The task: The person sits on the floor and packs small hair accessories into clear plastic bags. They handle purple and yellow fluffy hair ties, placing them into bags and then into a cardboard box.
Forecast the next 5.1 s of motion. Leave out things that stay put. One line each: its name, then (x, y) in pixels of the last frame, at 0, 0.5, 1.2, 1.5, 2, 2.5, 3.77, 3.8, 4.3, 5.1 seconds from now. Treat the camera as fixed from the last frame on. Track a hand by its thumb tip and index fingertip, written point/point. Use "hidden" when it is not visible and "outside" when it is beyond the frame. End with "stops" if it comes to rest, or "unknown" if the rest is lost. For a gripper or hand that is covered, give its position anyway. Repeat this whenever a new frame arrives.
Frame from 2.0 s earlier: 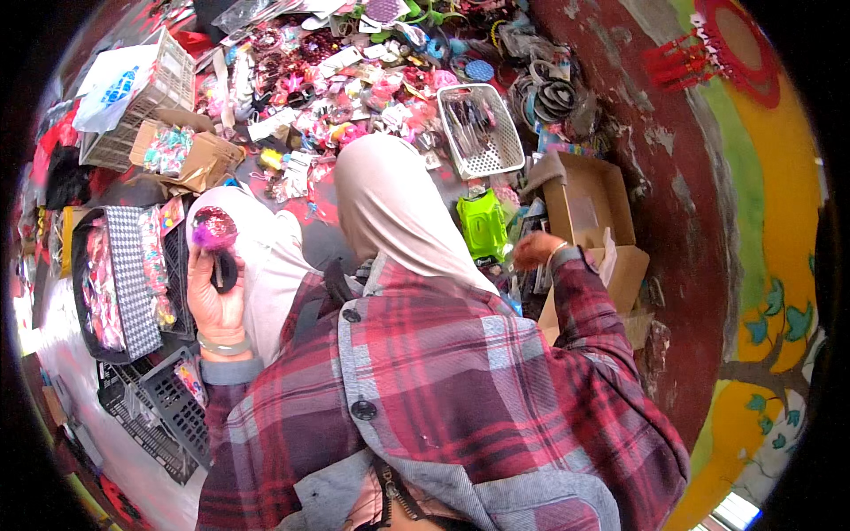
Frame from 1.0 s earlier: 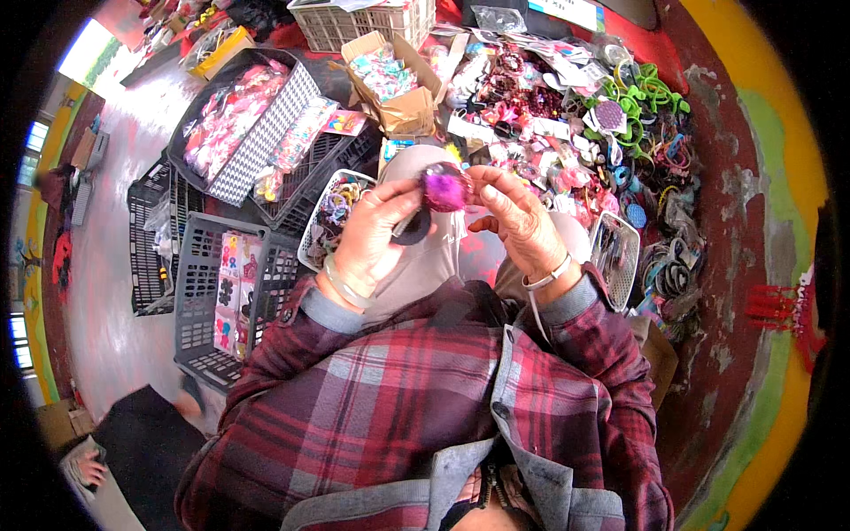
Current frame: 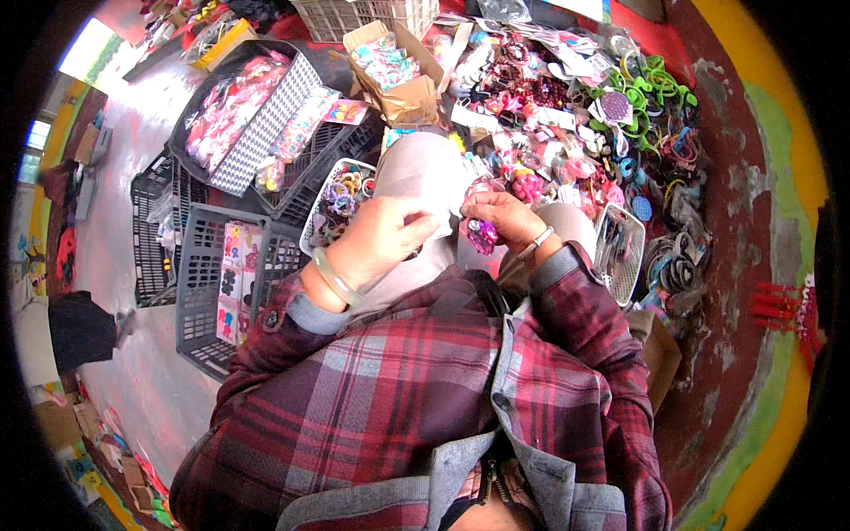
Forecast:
purple feathered sequin hair clip: (481, 234) (524, 263) (568, 254) (573, 251) (570, 217) (552, 227) (538, 257) (538, 256) (545, 244) (557, 225)
purple feathered sequin hair clip: (412, 251) (443, 230) (482, 230) (482, 240) hidden hidden hidden hidden hidden (476, 237)
small clear plastic bag: (458, 212) (491, 214) (531, 206) (535, 221) (552, 208) (544, 211) (550, 233) (550, 233) (558, 243) (547, 212)
left hand: (436, 222)/(429, 228) (479, 197)/(478, 147) (513, 201)/(514, 199) (512, 218)/(518, 216) (531, 214)/(531, 211) (532, 213)/(528, 218) (540, 232)/(554, 221) (539, 230)/(553, 219) (548, 245)/(554, 235) (512, 202)/(519, 214)
right hand: (465, 209)/(462, 217) (516, 232)/(514, 228) (567, 220)/(579, 225) (571, 214)/(583, 221) (580, 192)/(587, 185) (558, 207)/(564, 204) (549, 240)/(553, 222) (550, 241)/(553, 223) (537, 251)/(543, 231) (584, 216)/(567, 198)

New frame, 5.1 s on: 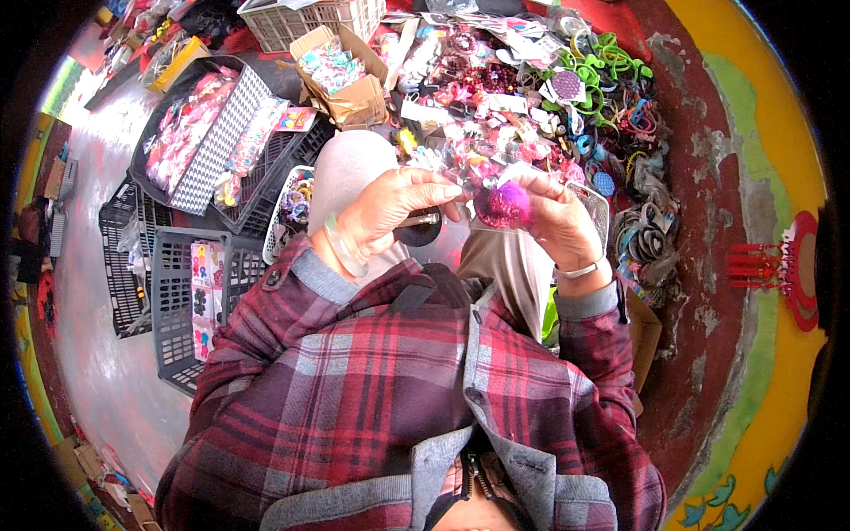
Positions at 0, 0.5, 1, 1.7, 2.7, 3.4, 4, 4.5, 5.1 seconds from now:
purple feathered sequin hair clip: (502, 204) (501, 199) (495, 240) (489, 245) hidden (456, 247) (455, 254) (456, 252) (449, 255)
purple feathered sequin hair clip: (418, 226) (423, 235) (422, 231) (447, 248) (442, 203) (539, 174) (514, 207) (511, 199) (502, 222)
small clear plastic bag: (489, 192) (488, 199) (491, 236) (489, 240) (472, 153) (469, 227) (467, 235) (467, 237) (461, 240)
left hand: (450, 187)/(461, 198) (459, 207)/(467, 207) (470, 221)/(490, 198) (494, 219)/(496, 221) (454, 157)/(473, 169) (465, 199)/(477, 207) (465, 209)/(482, 214) stops
right hand: (528, 192)/(510, 176) (517, 213)/(501, 195) (514, 248)/(510, 242) (511, 231)/(509, 223) (466, 240)/(452, 219) (563, 166)/(555, 160) (532, 192)/(524, 196) (526, 187)/(521, 189) (508, 202)/(501, 202)

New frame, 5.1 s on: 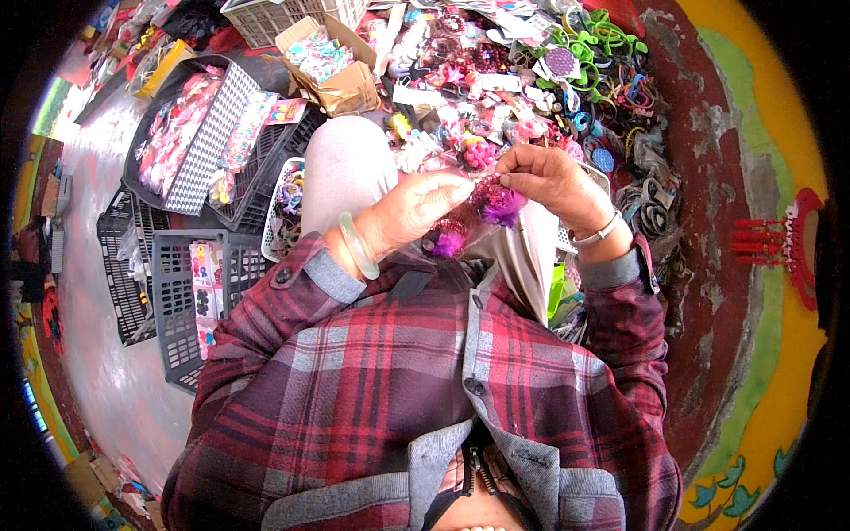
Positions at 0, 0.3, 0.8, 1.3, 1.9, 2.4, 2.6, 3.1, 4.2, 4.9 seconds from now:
purple feathered sequin hair clip: (446, 238) (441, 234) (433, 257) (429, 231) (423, 220) (441, 240) (441, 243) (439, 250) (456, 223) (453, 233)
purple feathered sequin hair clip: (499, 200) (505, 201) (500, 220) (517, 189) (539, 220) (510, 182) (505, 198) (497, 214) (515, 189) (518, 192)
small clear plastic bag: (458, 222) (454, 220) (454, 237) (442, 215) (436, 203) (453, 220) (452, 223) (452, 233) (466, 202) (466, 216)
left hand: (464, 189)/(479, 198) (459, 179)/(477, 193) (458, 256)/(477, 214) (440, 199)/(466, 186) (418, 187)/(447, 181) (453, 210)/(479, 192) (450, 208)/(475, 191) (464, 215)/(485, 200) (454, 205)/(458, 183) (454, 205)/(450, 204)
right hand: (504, 180)/(498, 181) (510, 178)/(504, 179) (502, 197)/(496, 201) (536, 168)/(522, 165) (549, 192)/(533, 196) (530, 165)/(522, 160) (520, 179)/(513, 176) (509, 187)/(499, 183) (533, 164)/(523, 170) (534, 166)/(523, 170)

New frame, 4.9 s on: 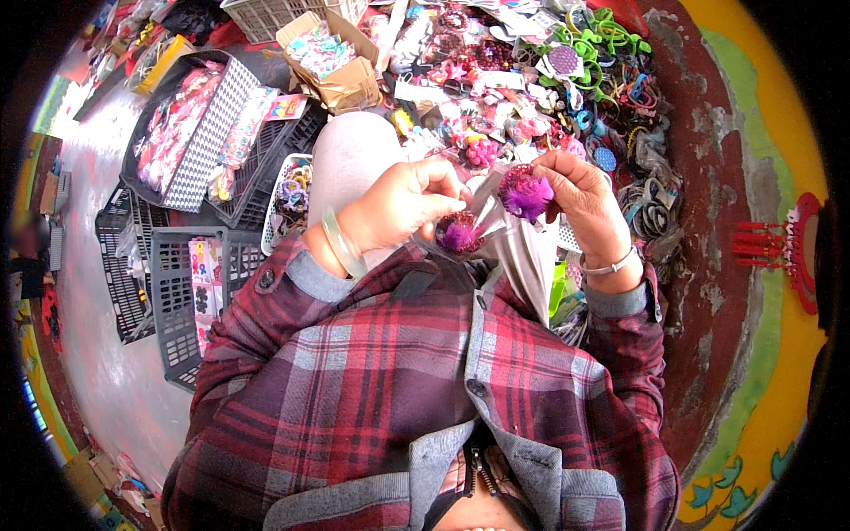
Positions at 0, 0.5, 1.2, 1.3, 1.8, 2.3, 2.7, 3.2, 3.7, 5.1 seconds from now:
purple feathered sequin hair clip: (458, 234) (465, 244) (474, 231) (475, 231) (480, 244) (473, 248) (504, 166) (488, 164) (479, 163) (464, 153)
purple feathered sequin hair clip: (525, 192) (509, 226) (502, 197) (501, 197) (488, 205) (485, 214) (546, 158) (532, 160) (519, 159) (521, 152)
small clear plastic bag: (471, 216) (474, 235) (483, 213) (483, 213) (481, 220) (477, 226) (501, 161) (493, 160) (485, 159) (473, 148)
left hand: (460, 205)/(456, 204) (473, 219)/(471, 217) (466, 203)/(463, 197) (467, 203)/(465, 197) (469, 180)/(484, 181) (484, 179)/(493, 189) (438, 131)/(449, 127) (450, 168)/(453, 157) (464, 185)/(477, 161) (447, 173)/(460, 148)
right hand: (540, 167)/(530, 171) (515, 210)/(511, 203) (522, 202)/(513, 192) (520, 197)/(515, 193) (507, 193)/(503, 196) (507, 201)/(506, 207) (568, 159)/(558, 151) (552, 170)/(543, 155) (542, 166)/(532, 152) (544, 158)/(544, 141)

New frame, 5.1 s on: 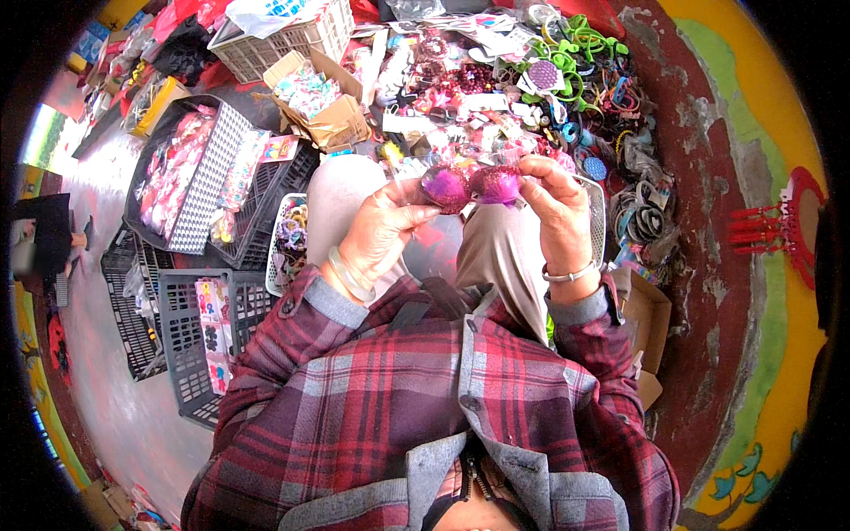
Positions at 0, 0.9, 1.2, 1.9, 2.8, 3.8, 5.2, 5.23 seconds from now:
purple feathered sequin hair clip: (446, 189) (432, 176) (455, 170) (487, 195) (487, 196) (489, 210) (474, 230) (474, 230)
purple feathered sequin hair clip: (497, 186) (527, 289) stops
small clear plastic bag: (454, 183) (429, 175) (452, 169) (484, 180) (488, 181) (487, 194) (474, 222) (474, 222)
left hand: (432, 210)/(443, 184) (413, 200)/(415, 189) (435, 194)/(440, 185) (433, 178)/(445, 162) (454, 176)/(472, 174) (433, 159)/(459, 167) (467, 193)/(483, 181) (467, 194)/(482, 183)
right hand: (523, 185)/(521, 168) (535, 272)/(531, 268) (526, 215)/(514, 194) (512, 190)/(503, 182) (510, 187)/(508, 184) (509, 193)/(511, 194) (489, 197)/(485, 177) (489, 198)/(484, 177)

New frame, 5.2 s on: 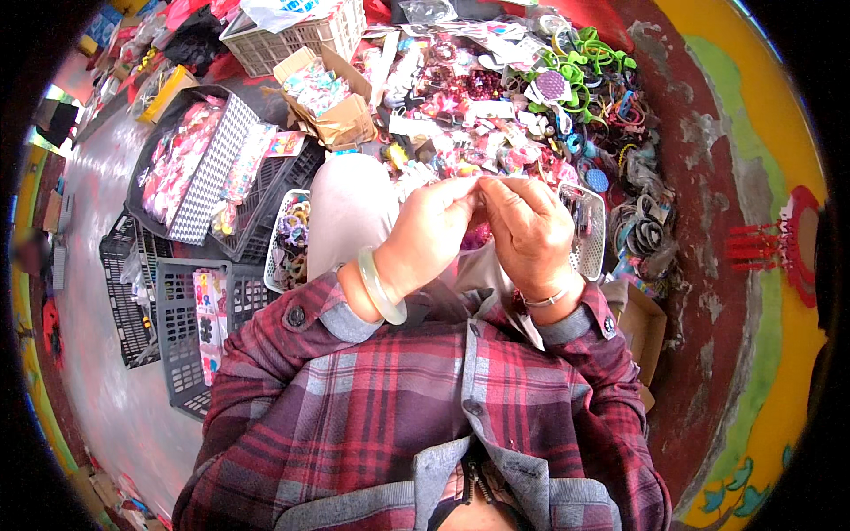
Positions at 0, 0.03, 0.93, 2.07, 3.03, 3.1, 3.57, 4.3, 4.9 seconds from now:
purple feathered sequin hair clip: (477, 234) (476, 234) (464, 227) (461, 231) (480, 241) (479, 240) (462, 223) (464, 247) (458, 239)
small clear plastic bag: (477, 226) (476, 226) (467, 211) (464, 217) (482, 231) (482, 229) (473, 212) (468, 242) (463, 231)
left hand: (471, 198)/(487, 186) (471, 198)/(486, 189) (445, 179)/(470, 177) (430, 181)/(454, 181) (451, 197)/(469, 189) (447, 195)/(464, 188) (459, 193)/(474, 179) (471, 220)/(465, 214) (447, 199)/(442, 204)
right hand: (493, 202)/(490, 182) (493, 204)/(489, 183) (593, 162)/(590, 161) (568, 207)/(571, 188) (524, 206)/(511, 203) (526, 205)/(512, 208) (540, 192)/(524, 185) (498, 226)/(496, 222) (514, 217)/(517, 220)

